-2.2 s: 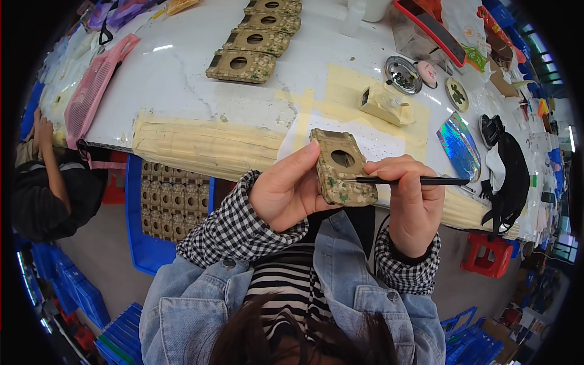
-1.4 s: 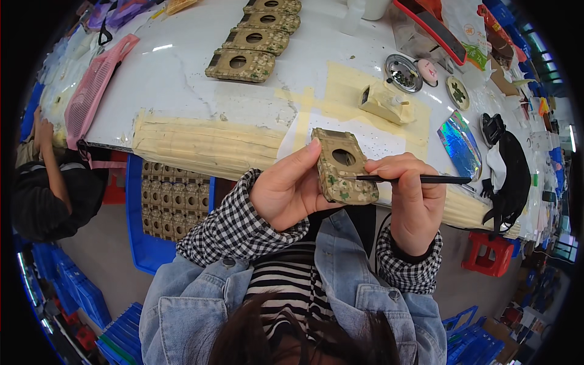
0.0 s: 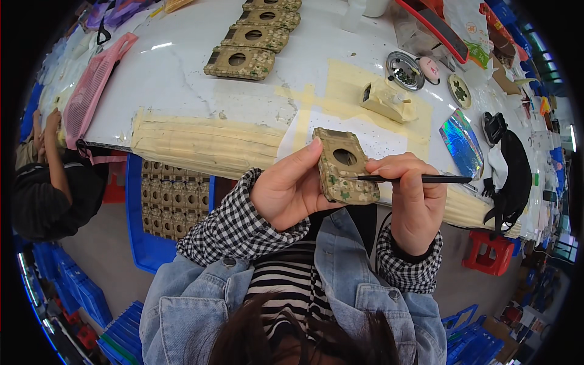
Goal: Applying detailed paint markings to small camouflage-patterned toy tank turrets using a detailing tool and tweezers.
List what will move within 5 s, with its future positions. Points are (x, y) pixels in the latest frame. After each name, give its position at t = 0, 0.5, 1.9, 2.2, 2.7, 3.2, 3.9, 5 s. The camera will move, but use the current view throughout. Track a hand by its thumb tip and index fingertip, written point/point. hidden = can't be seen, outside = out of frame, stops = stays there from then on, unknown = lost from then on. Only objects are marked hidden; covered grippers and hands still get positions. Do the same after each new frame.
camouflage toy tank hull: (345, 166) (343, 166) (231, 116) stops
black tweezers: (413, 179) (436, 172) (454, 158) (458, 166) (459, 162) (430, 225) (295, 233) hidden
waffle in clear wrapper: (179, 4) (179, 4) (179, 4) (179, 4) (170, 73) (188, 203) (249, 203) (251, 226)
left hand: (310, 137)/(352, 144) (306, 134)/(350, 135) (215, 127)/(219, 91) (169, 22)/(166, 15) outside (169, 182)/(181, 166) (229, 194)/(230, 180) (240, 234)/(246, 221)
right hand: (409, 172)/(383, 171) (451, 175)/(424, 160) (451, 125)/(443, 123) (458, 130)/(450, 129) (458, 134)/(449, 131) (458, 274)/(422, 191) (282, 216)/(275, 206) (282, 203)/(285, 204)

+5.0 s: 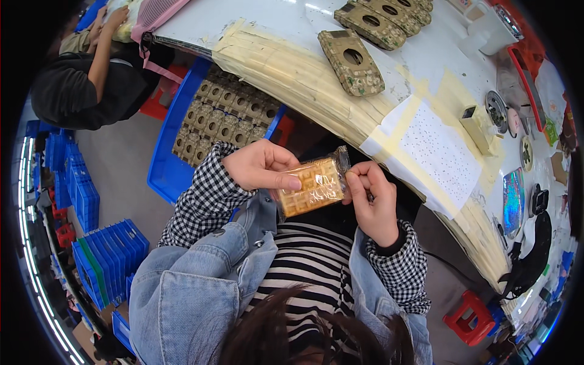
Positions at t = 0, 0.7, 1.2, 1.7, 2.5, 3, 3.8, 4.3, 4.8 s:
black tweezers: hidden (343, 207) (326, 218) (314, 214) (390, 221) (373, 212) (386, 218) (454, 253) (478, 269)
waffle in clear wrapper: (310, 185) (305, 206) (303, 188) (301, 172) (280, 159) (332, 175) (346, 169) (396, 341) (416, 358)
left hand: (292, 189)/(301, 179) (311, 200)/(312, 190) (303, 187)/(310, 178) (297, 191)/(299, 187) (234, 144)/(233, 137) (290, 162)/(295, 146) (295, 148)/(313, 147) (250, 350)/(329, 339) outside/(319, 358)
right hand: (350, 176)/(352, 178) (323, 188)/(337, 182) (321, 191)/(330, 191) (315, 198)/(319, 195) (383, 193)/(387, 198) (343, 193)/(354, 174) (356, 196)/(372, 187) (399, 298)/(416, 294) (421, 332)/(434, 333)

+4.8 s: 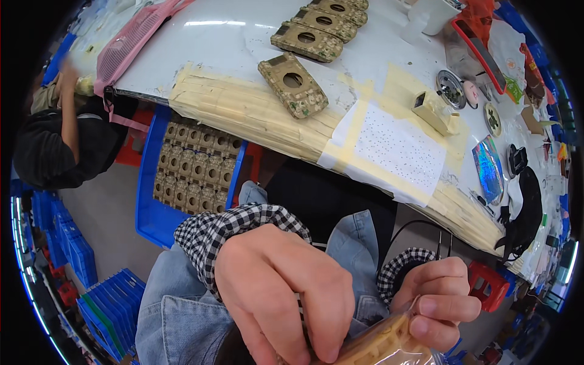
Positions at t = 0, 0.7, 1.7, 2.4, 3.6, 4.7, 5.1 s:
camouflage toy tank hull: (293, 85) (293, 85) (293, 85) (293, 85) (293, 85) (309, 116) (365, 165)
black tweezers: (443, 254) (453, 282) (503, 257) (507, 243) (515, 284) (505, 272) (397, 226)
waffle in clear wrapper: (383, 347) (410, 236) (505, 218) (496, 214) (499, 208) stops
left hand: outside/(298, 356) (328, 270)/(360, 170) (262, 219)/(251, 213) (252, 237)/(249, 225) (256, 238)/(252, 222) (271, 142)/(280, 117) (331, 187)/(345, 164)
right hand: (400, 321)/(412, 320) (418, 233)/(435, 213) (502, 238)/(498, 235) (500, 230)/(500, 221) (522, 265)/(522, 254) (511, 255)/(503, 237) (354, 201)/(397, 141)

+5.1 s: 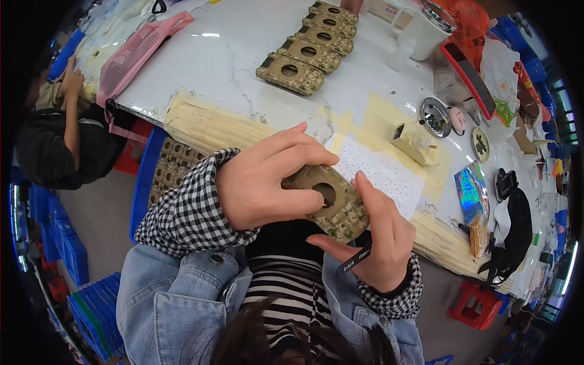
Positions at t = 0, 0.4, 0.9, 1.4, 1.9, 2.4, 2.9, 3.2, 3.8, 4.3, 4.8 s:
camouflage toy tank hull: (328, 201) (365, 220) (325, 224) (320, 188) (348, 196) (355, 188) (358, 187) (359, 189) (358, 189) (358, 190) (293, 172)
black tweezers: (359, 257) (406, 270) (373, 277) (452, 261) (464, 198) (445, 174) (470, 231) (448, 220) (438, 216) (449, 216) (453, 172)
thin needle-tipped detailing tool: (433, 147) (433, 147) (433, 147) (433, 147) (433, 147) (431, 143) (450, 204) (420, 204) (409, 199) (426, 197) (440, 141)
left hand: (300, 218)/(312, 199) (231, 218)/(241, 184) (306, 270)/(345, 187) (287, 161)/(350, 158) (322, 158)/(379, 179) (336, 158)/(387, 169) (340, 161)/(389, 176) (337, 162)/(385, 174) unknown
right hand: (322, 231)/(362, 178) (352, 251)/(397, 202) (318, 258)/(362, 203) (483, 313)/(468, 230) (456, 163)/(458, 157) (434, 149)/(442, 146) (454, 205)/(460, 197) (434, 203)/(428, 194) (420, 196)/(418, 190) (443, 194)/(434, 187) (446, 140)/(451, 142)

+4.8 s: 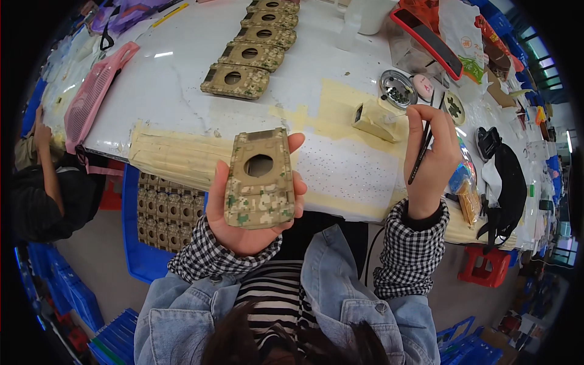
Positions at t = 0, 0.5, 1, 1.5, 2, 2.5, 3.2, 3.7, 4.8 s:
camouflage toy tank hull: (260, 178) (218, 152) (230, 151) (231, 148) (261, 139) (259, 140) (258, 139) hidden (309, 175)
black tweezers: (425, 143) (402, 198) (400, 194) (398, 193) (403, 188) (400, 188) (397, 187) (397, 187) (420, 195)
left hand: (210, 155)/(295, 140) (178, 149)/(248, 115) (182, 144)/(255, 113) (189, 140)/(257, 112) (218, 127)/(271, 116) stops
right hand: (412, 111)/(417, 112) (389, 214)/(410, 163) (373, 190)/(374, 182) (370, 187)/(370, 180) (382, 183)/(382, 180) (376, 182)/(378, 180) (374, 181)/(375, 180) (374, 181)/(375, 180) (397, 193)/(392, 181)

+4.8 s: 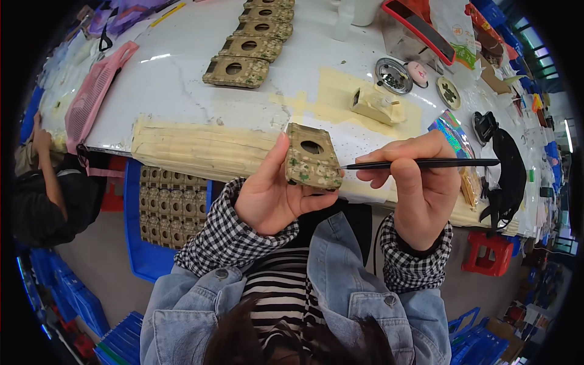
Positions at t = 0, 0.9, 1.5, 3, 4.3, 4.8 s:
black tweezers: (422, 163) (404, 160) (402, 161) (401, 162) (399, 165) (398, 166)
right hand: (399, 162)/(393, 153) (359, 159)/(356, 155) (358, 159)/(358, 154) (361, 159)/(360, 154) (357, 165)/(358, 156) (355, 165)/(356, 156)

